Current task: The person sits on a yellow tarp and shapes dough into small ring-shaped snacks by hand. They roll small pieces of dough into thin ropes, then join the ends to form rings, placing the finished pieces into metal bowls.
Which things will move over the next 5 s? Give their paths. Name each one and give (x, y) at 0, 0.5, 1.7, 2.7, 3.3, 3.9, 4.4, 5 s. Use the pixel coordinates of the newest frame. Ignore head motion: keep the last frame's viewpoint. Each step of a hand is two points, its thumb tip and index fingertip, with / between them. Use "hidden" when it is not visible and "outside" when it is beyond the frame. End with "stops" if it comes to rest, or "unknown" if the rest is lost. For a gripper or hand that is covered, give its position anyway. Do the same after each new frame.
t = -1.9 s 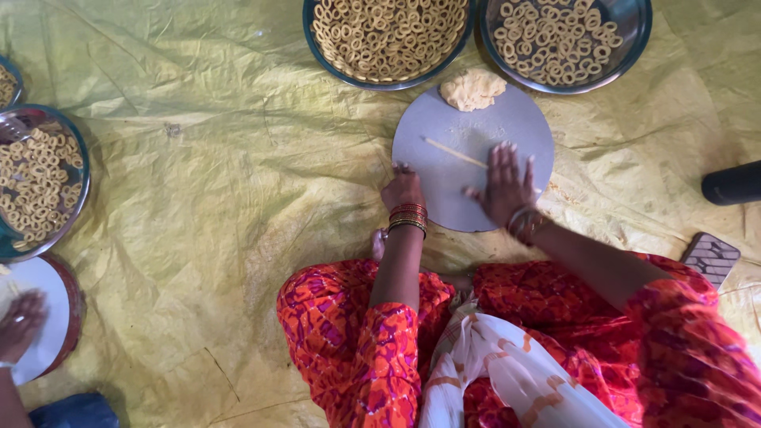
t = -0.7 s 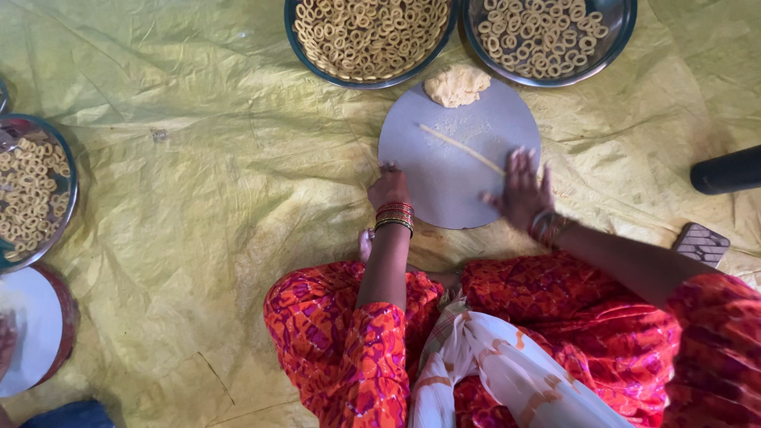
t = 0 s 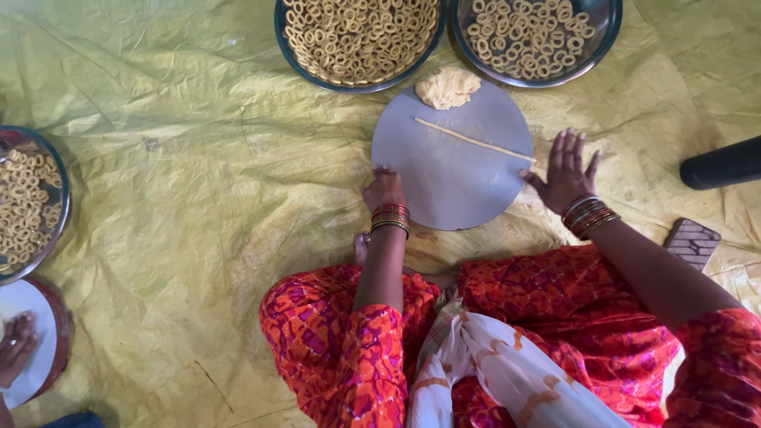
thin dough rope: (474, 141) (470, 155) (470, 157) (474, 143) (460, 165) (479, 135) (471, 151) (462, 161)
right hand: (520, 173)/(561, 133) (486, 205)/(513, 164) (469, 192)/(494, 150) (462, 177)/(496, 137) (450, 218)/(472, 171) (555, 127)/(588, 108) (474, 193)/(508, 156) (462, 218)/(485, 175)

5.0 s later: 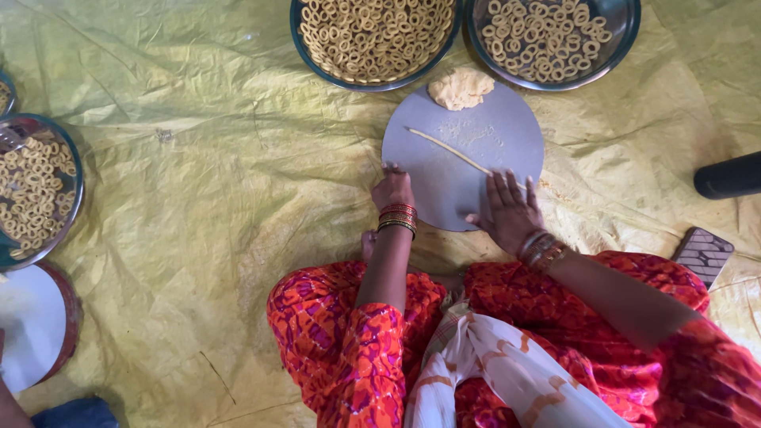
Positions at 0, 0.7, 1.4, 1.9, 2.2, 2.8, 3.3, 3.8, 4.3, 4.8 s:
thin dough rope: (470, 162) (477, 148) (453, 172) (454, 178) (458, 173) (453, 169) (451, 163) stops
left hand: (395, 176)/(394, 179) (396, 177)/(396, 180) (398, 179)/(399, 181) (398, 179)/(401, 182) (400, 178)/(402, 181) (398, 176)/(400, 172) (396, 171)/(390, 164) (396, 179)/(395, 171) (413, 212)/(398, 173) (410, 207)/(397, 171)
right hand: (468, 219)/(492, 177) (462, 180)/(494, 140) (433, 237)/(441, 189) (409, 175)/(402, 140) (408, 160)/(399, 127) (405, 162)/(393, 132) (430, 216)/(440, 154) (451, 144)/(522, 86) (459, 144)/(525, 88) (436, 136)/(502, 71)

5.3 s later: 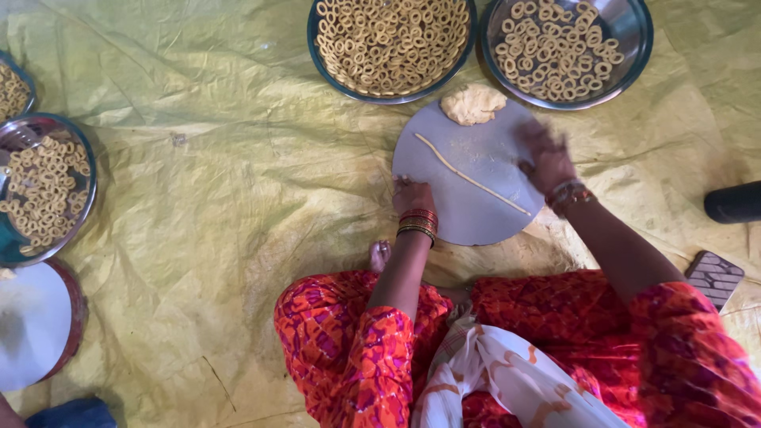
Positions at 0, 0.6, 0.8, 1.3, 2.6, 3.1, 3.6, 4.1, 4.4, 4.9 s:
left hand: (420, 192)/(415, 180) (421, 199)/(416, 187) (421, 196)/(416, 186) (424, 196)/(420, 189) (420, 198)/(417, 185) (418, 202)/(414, 188) (418, 194)/(417, 186) (414, 185)/(414, 179) (418, 206)/(414, 194) (399, 148)/(401, 139)
right hand: (518, 162)/(523, 122) (469, 183)/(462, 151) (488, 197)/(481, 167) (456, 163)/(521, 109) (488, 170)/(510, 123) (430, 138)/(428, 103) (481, 146)/(494, 101) (544, 195)/(551, 167) (543, 177)/(534, 170) (448, 197)/(472, 216)

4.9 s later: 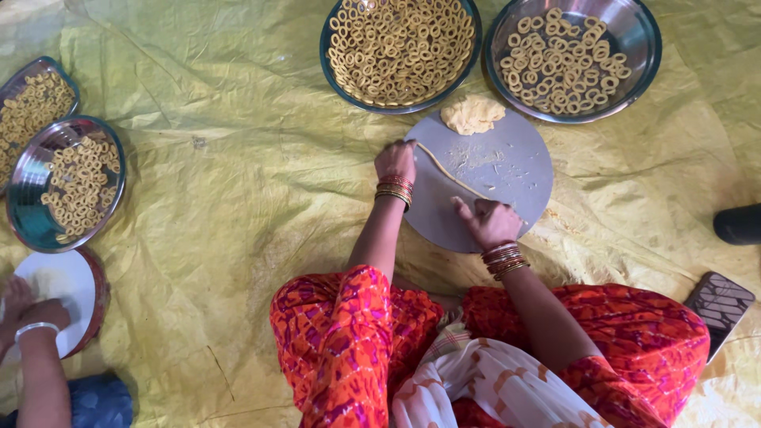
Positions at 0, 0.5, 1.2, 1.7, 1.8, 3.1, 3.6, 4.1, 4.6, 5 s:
thin dough rope: (465, 187) (458, 187) (480, 197) (484, 203) (485, 204) (483, 213) (483, 214) (484, 214) (468, 217) (463, 217)
left hand: (412, 155)/(414, 147) (415, 149)/(418, 149) (426, 217)/(425, 202) (434, 205)/(432, 188) (435, 203)/(432, 189) (443, 212)/(439, 200) (442, 213)/(439, 201) (443, 216)/(442, 208) (442, 214)/(443, 203) (445, 212)/(445, 199)
right hand: (455, 204)/(479, 224) (459, 206)/(461, 195) (448, 226)/(444, 207) (451, 220)/(450, 209) (449, 222)/(447, 210) (458, 222)/(449, 205) (456, 222)/(451, 209) (453, 218)/(451, 208) (478, 207)/(464, 194) (473, 205)/(463, 193)

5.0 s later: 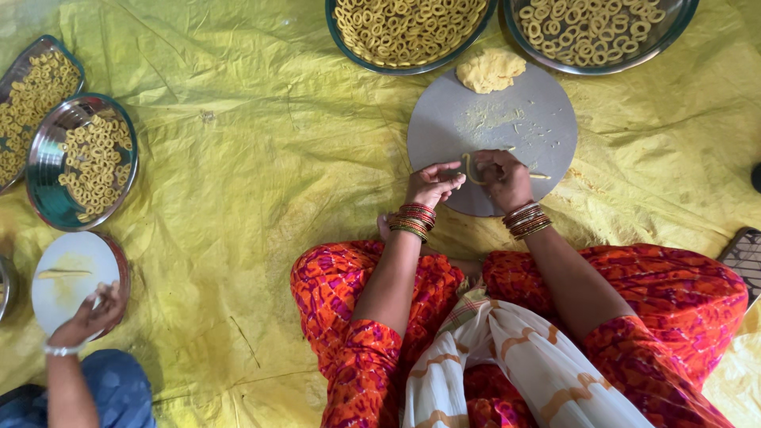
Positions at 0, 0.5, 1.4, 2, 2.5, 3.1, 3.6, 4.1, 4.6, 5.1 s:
thin dough rope: (478, 182) (529, 178) (497, 178) (490, 167) (487, 158) (478, 166) (466, 175) (488, 177) (488, 171) (482, 172)
left hand: (460, 178)/(459, 165) (455, 173)/(458, 158) (446, 171)/(452, 151) (468, 183)/(468, 175) (469, 186)/(468, 168) (450, 164)/(450, 149) (454, 167)/(455, 158) (457, 175)/(460, 167) (460, 177)/(460, 168) (459, 172)/(460, 160)
right hand: (489, 168)/(478, 156) (484, 180)/(465, 170) (471, 188)/(470, 172) (485, 171)/(480, 166) (491, 163)/(487, 156) (474, 175)/(477, 159) (468, 180)/(463, 169) (469, 177)/(468, 168) (478, 172)/(473, 162) (488, 167)/(479, 155)

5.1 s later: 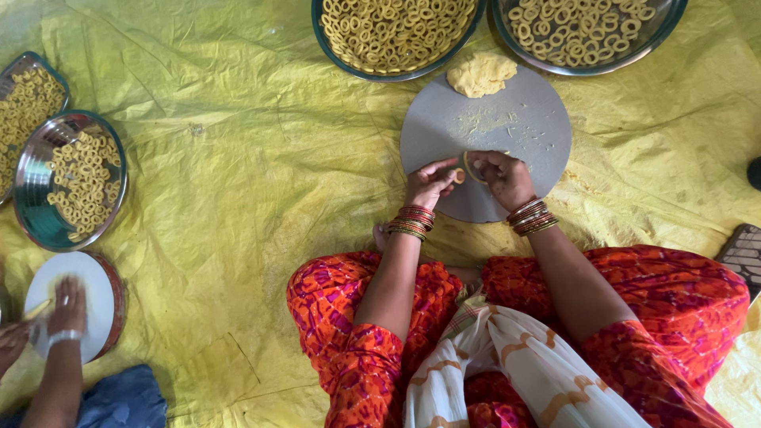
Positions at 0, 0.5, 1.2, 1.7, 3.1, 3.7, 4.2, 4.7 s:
thin dough rope: (474, 177) (483, 170) (483, 170) (476, 176) (461, 173) (476, 180) (480, 178) (479, 159)
right hand: (483, 168)/(473, 156) (480, 182)/(465, 174) (548, 120)/(543, 105) (469, 184)/(473, 164) (468, 183)/(463, 171) (463, 181)/(460, 174) (470, 178)/(465, 170) (489, 168)/(481, 146)

